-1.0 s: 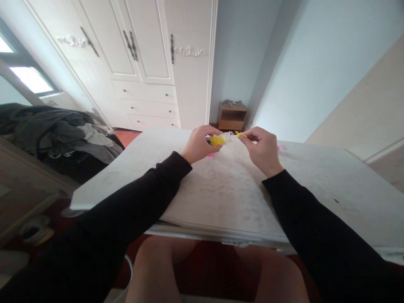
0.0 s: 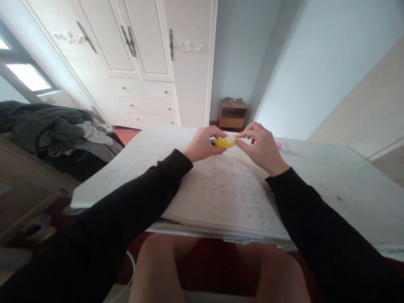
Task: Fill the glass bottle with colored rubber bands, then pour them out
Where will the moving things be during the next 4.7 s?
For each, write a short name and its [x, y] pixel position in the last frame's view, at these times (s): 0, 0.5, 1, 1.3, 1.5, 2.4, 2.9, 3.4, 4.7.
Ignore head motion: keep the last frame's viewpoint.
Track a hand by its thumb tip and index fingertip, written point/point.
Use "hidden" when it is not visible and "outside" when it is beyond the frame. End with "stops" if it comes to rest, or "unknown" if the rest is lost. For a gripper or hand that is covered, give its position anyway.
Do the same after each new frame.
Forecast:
clear bulb-shaped glass bottle: [223, 142] [224, 142] [225, 142] [224, 145] [223, 146] [198, 124] [196, 123] [201, 131] [206, 141]
pink rubber bands: [211, 150] [211, 150] [211, 150] [211, 150] [211, 150] [211, 150] [205, 146] [208, 142] [216, 143]
left hand: [222, 149]/[227, 139] [227, 149]/[228, 140] [228, 149]/[230, 139] [229, 151]/[232, 142] [229, 153]/[233, 144] [200, 119]/[195, 116] [200, 128]/[198, 120] [203, 136]/[206, 129] [211, 147]/[214, 139]
right hand: [236, 141]/[234, 141] [235, 141]/[231, 147] [240, 134]/[233, 143] [233, 140]/[227, 147] [230, 143]/[227, 151] [217, 154]/[219, 142] [209, 149]/[207, 147] [219, 143]/[219, 142] [216, 141]/[217, 146]

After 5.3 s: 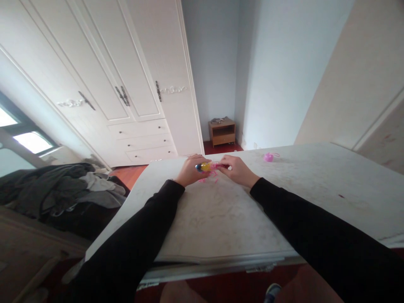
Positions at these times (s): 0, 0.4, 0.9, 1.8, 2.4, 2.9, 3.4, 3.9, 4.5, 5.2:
clear bulb-shaped glass bottle: [204, 167] [204, 167] [205, 168] [204, 168] [202, 166] [205, 170] [201, 157] [198, 154] [197, 156] [200, 164]
left hand: [211, 171]/[211, 164] [212, 172]/[211, 164] [211, 172]/[213, 165] [212, 171]/[213, 164] [210, 170]/[210, 162] [212, 171]/[214, 165] [203, 160]/[202, 153] [201, 158]/[198, 151] [198, 160]/[198, 152] [203, 167]/[206, 159]
right hand: [217, 168]/[216, 172] [216, 166]/[217, 169] [210, 173]/[209, 174] [212, 170]/[211, 169] [220, 159]/[220, 166] [211, 168]/[210, 171] [217, 164]/[216, 162] [208, 176]/[206, 170] [211, 164]/[212, 163] [211, 161]/[213, 163]

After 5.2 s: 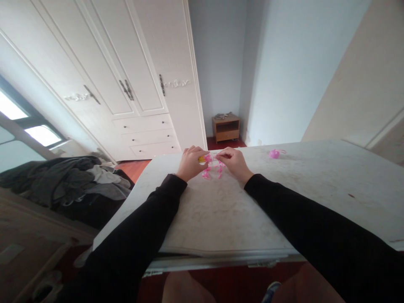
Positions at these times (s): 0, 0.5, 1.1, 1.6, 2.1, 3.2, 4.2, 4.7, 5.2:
clear bulb-shaped glass bottle: [204, 159] [204, 158] [206, 159] [205, 159] [205, 157] [198, 148] [205, 158] [208, 163] [209, 162]
pink rubber bands: [216, 165] [216, 164] [216, 164] [213, 171] [213, 171] [206, 173] [222, 165] stops
left hand: [206, 162]/[210, 154] [206, 162]/[209, 154] [208, 163]/[211, 155] [209, 163]/[211, 155] [208, 160]/[209, 152] [202, 152]/[198, 146] [208, 162]/[210, 154] [211, 166]/[214, 158] [212, 166]/[215, 160]
right hand: [215, 157]/[217, 158] [217, 156]/[216, 157] [218, 154]/[219, 153] [216, 156]/[214, 163] [218, 154]/[215, 154] [206, 179]/[206, 170] [224, 157]/[227, 160] [221, 161]/[221, 162] [222, 161]/[220, 163]

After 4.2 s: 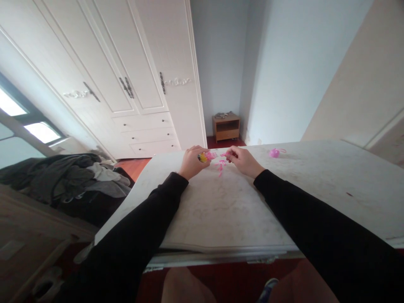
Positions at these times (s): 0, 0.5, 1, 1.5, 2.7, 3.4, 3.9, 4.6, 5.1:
right hand: [225, 156]/[227, 159] [222, 159]/[222, 161] [222, 159]/[221, 161] [222, 159]/[221, 157] [221, 164]/[215, 149] [225, 157]/[219, 148] [227, 167]/[219, 157] [228, 168]/[219, 163] [227, 166]/[225, 165]

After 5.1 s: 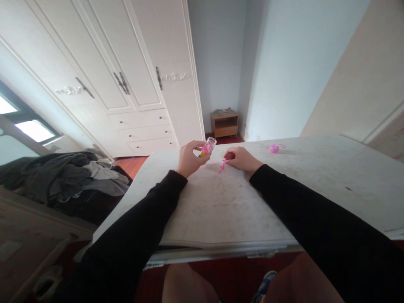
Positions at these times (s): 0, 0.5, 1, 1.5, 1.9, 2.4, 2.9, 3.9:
pink rubber bands: [223, 163] [224, 164] [224, 163] [220, 166] [218, 167] [224, 166] [223, 167] [219, 171]
right hand: [227, 162]/[225, 161] [230, 158]/[230, 161] [229, 160]/[227, 160] [218, 160]/[216, 163] [217, 162]/[215, 164] [229, 161]/[228, 162] [224, 171]/[224, 170] [221, 171]/[219, 174]

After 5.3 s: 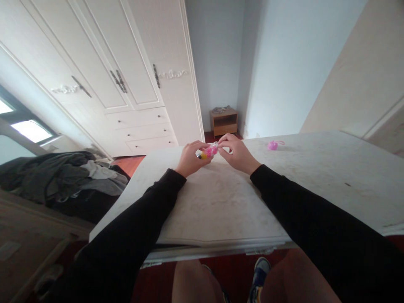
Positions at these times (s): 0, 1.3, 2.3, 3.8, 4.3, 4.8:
clear bulb-shaped glass bottle: [207, 152] [212, 152] [212, 154] [214, 154] [215, 151] [220, 148]
pink bottle cap: [273, 146] [232, 142] [230, 147] [229, 150] [217, 170] [218, 165]
left hand: [211, 156]/[212, 148] [215, 159]/[214, 150] [215, 159]/[215, 150] [215, 158]/[217, 145] [218, 154]/[214, 139] [222, 157]/[218, 147]
right hand: [219, 149]/[217, 153] [227, 147]/[230, 136] [227, 149]/[223, 146] [223, 144]/[232, 154] [214, 167]/[213, 160] [219, 155]/[219, 128]

